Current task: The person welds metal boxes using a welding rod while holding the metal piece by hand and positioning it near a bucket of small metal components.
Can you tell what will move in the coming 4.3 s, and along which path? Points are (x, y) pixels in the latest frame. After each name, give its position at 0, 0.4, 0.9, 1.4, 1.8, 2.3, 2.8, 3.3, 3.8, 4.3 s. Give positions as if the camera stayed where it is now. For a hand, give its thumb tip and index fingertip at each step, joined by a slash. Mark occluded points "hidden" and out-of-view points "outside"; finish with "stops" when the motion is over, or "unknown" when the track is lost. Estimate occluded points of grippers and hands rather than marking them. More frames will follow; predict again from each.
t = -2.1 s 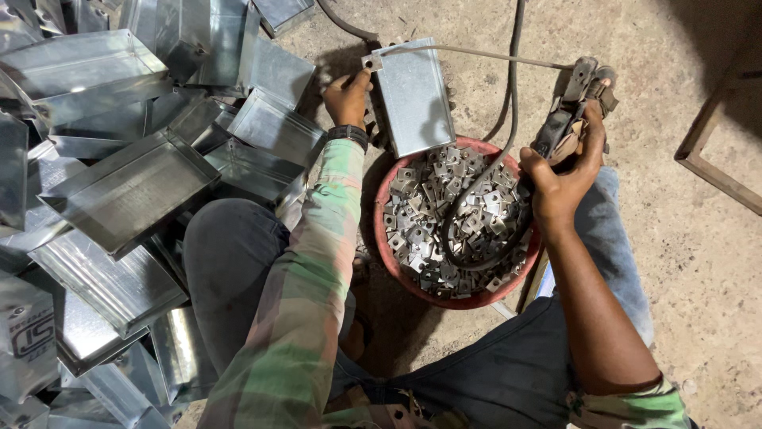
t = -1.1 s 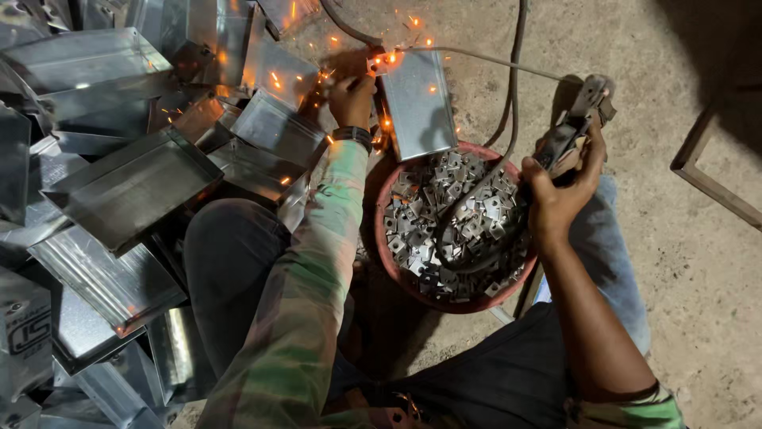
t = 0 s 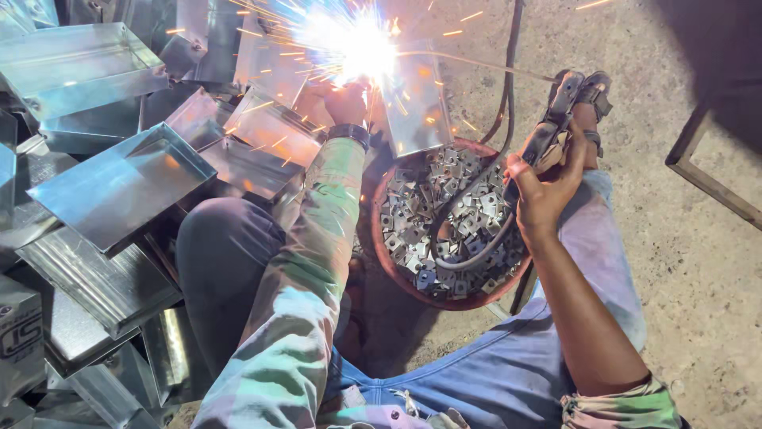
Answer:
welding electrode holder with rod: (552, 119) (565, 123) (569, 111) (554, 112) (545, 113) (544, 115) (548, 110) (546, 114) (548, 107) (736, 124)
galvanized metal box: (414, 99) (414, 99) (414, 99) (414, 99) (414, 99) (414, 99) (414, 99) (414, 99) (411, 84) (408, 70)
left hand: (366, 77)/(365, 84) (363, 75)/(362, 77) (359, 72)/(359, 78) (279, 100)/(271, 97) (250, 108)/(239, 106) (250, 112)/(237, 110) (243, 114)/(240, 110) (247, 109)/(238, 108) (263, 102)/(252, 95) (444, 144)/(472, 135)
right hand: (513, 157)/(566, 115) (524, 161)/(582, 115) (531, 157)/(590, 103) (524, 161)/(577, 103) (511, 162)/(567, 107) (510, 159)/(568, 104) (514, 158)/(571, 103) (506, 160)/(564, 105) (513, 157)/(570, 94) (678, 135)/outside

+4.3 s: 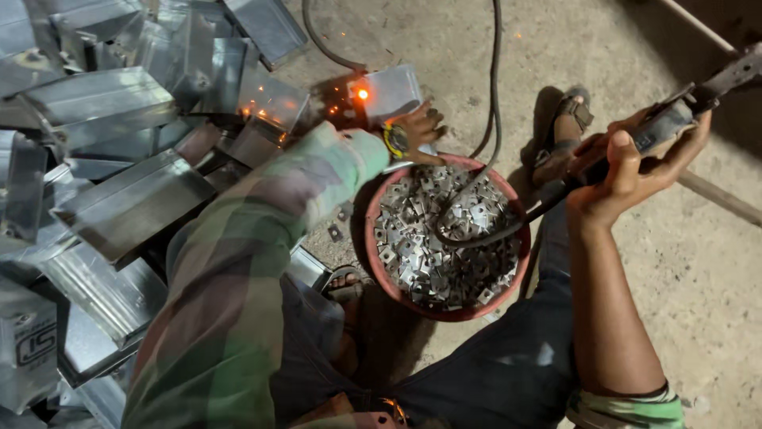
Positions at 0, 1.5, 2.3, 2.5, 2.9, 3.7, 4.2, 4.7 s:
welding electrode holder with rod: (673, 117) (601, 124) (582, 119) (558, 117) (538, 116) (513, 117) (505, 120) (502, 121)
galvanized metal box: (388, 98) (386, 128) stops
small metal tab with hole: (356, 92) (428, 153) stops
small metal tab with hole: hidden (398, 218) (337, 171) (354, 110) (359, 99) (347, 97) (348, 101) hidden
left hand: (428, 162)/(453, 152) (397, 217)/(392, 213) (333, 177)/(328, 171) (346, 113)/(342, 105) (349, 103)/(346, 106) (342, 105)/(340, 107) (341, 112)/(341, 113) (338, 112)/(339, 110)
right hand: (621, 131)/(697, 103) (564, 147)/(629, 105) (549, 145)/(601, 99) (529, 152)/(573, 109) (510, 153)/(555, 107) (487, 161)/(534, 109) (476, 162)/(523, 114) (473, 159)/(518, 115)

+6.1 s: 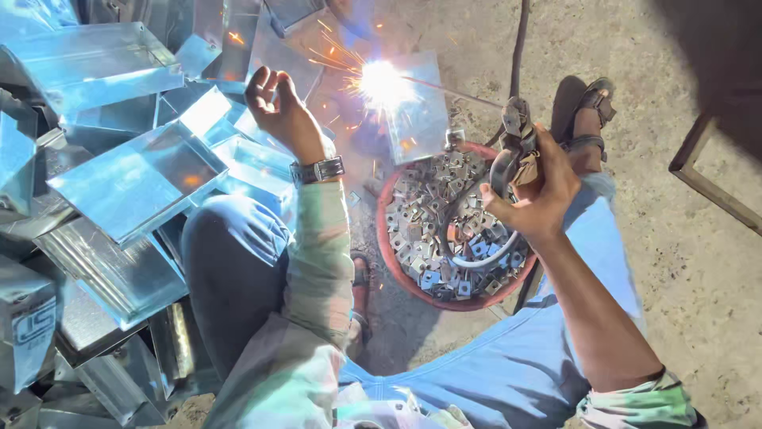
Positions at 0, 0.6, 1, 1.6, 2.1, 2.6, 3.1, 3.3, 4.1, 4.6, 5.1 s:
welding electrode holder with rod: (513, 145) (510, 148) (527, 142) (666, 84) (753, 89) (719, 79) (632, 101) (645, 100) (621, 95) (620, 99) (610, 96)
galvanized metal box: (416, 107) (416, 107) (416, 107) (415, 108) (418, 138) hidden hidden hidden hidden hidden hidden
galvanized metal box: (98, 67) (98, 67) (98, 67) (98, 67) (98, 67) (98, 67) (98, 67) (98, 67) (224, 14) (409, 121) (427, 108)
left hand: (282, 77)/(263, 71) (283, 85)/(266, 76) (287, 89)/(270, 81) (387, 145)/(399, 141) (394, 106)/(390, 137) outside (245, 32)/(209, 12) outside outside (386, 165)/(392, 156) (387, 152)/(396, 154)
right hand: (487, 183)/(537, 130) (484, 184)/(534, 131) (494, 181)/(543, 128) (622, 119)/(701, 75) (686, 121)/outside (653, 118)/(749, 75) (583, 139)/(661, 96) (592, 139)/(668, 97) (592, 129)/(646, 82) (582, 130)/(651, 82) (574, 135)/(643, 75)

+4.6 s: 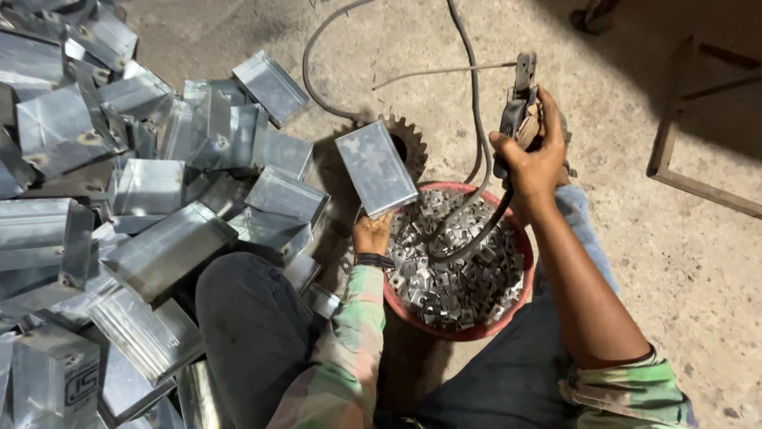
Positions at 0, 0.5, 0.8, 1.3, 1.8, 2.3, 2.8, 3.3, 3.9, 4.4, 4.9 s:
welding electrode holder with rod: (517, 110) (508, 109) (520, 111) (521, 111) (517, 108) (512, 115) (502, 121) (470, 127) (470, 131) (468, 132) (473, 127)
galvanized metal box: (376, 168) (392, 156) stops
small metal tab with hole: hidden hidden hidden (416, 228) (353, 139) (368, 137) (355, 134) stops
left hand: (371, 212)/(375, 202) (373, 202)/(383, 203) (398, 221)/(395, 212) (408, 224)/(407, 222) (354, 143)/(355, 137) (364, 148)/(358, 143) (349, 140)/(347, 141) (347, 140)/(346, 141) (346, 142)/(344, 142) (346, 151)/(348, 149) (346, 142)/(347, 143)
right hand: (495, 138)/(537, 92) (492, 144)/(529, 89) (504, 139)/(542, 82) (507, 139)/(541, 84) (497, 144)/(537, 90) (495, 149)/(531, 95) (484, 155)/(520, 102) (454, 160)/(486, 104) (453, 165)/(484, 114) (452, 165)/(482, 115) (447, 162)/(491, 110)

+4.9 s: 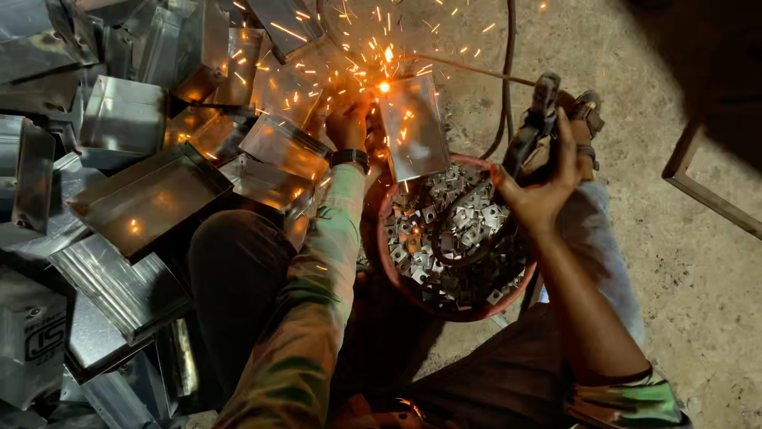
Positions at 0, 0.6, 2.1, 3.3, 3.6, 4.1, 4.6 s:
welding electrode holder with rod: (535, 125) (499, 159) (491, 158) (758, 162) (707, 151) (664, 135) (593, 129)
small metal tab with hole: (374, 93) (376, 92) hidden (454, 162) (466, 152) stops
small metal tab with hole: hidden hidden hidden hidden hidden (426, 233) (378, 93)
left hand: (364, 100)/(364, 100) (343, 91)/(333, 90) (285, 84)/(284, 86) (437, 93)/(398, 58) (372, 149)/(366, 155) (438, 232)/(432, 230) (374, 95)/(372, 94)
right hand: (492, 159)/(562, 109) (480, 191)/(526, 138) (470, 193)/(513, 135) (712, 167)/outside (680, 152)/outside (635, 154)/(721, 123) (556, 157)/(622, 120)

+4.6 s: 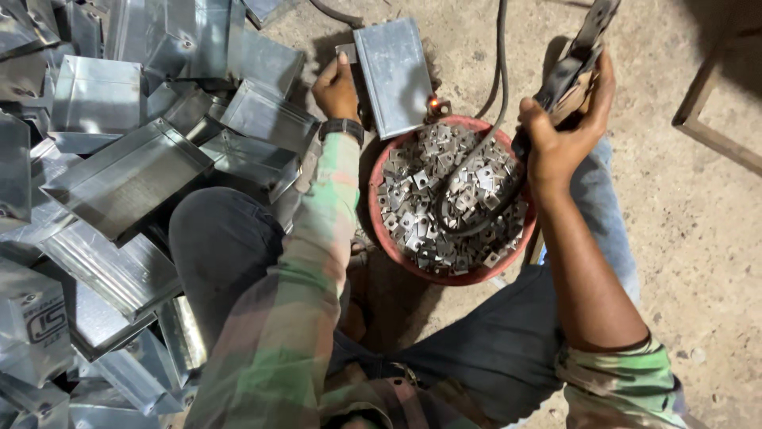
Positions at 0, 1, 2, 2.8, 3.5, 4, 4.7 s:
welding electrode holder with rod: (569, 69) (509, 81) (490, 87) (458, 121) (471, 101) (477, 98) (490, 94)
right hand: (530, 105)/(601, 56) (477, 120)/(536, 61) (459, 126)/(515, 67) (438, 150)/(482, 93) (442, 138)/(497, 84) (446, 136)/(502, 83) (454, 129)/(515, 79)

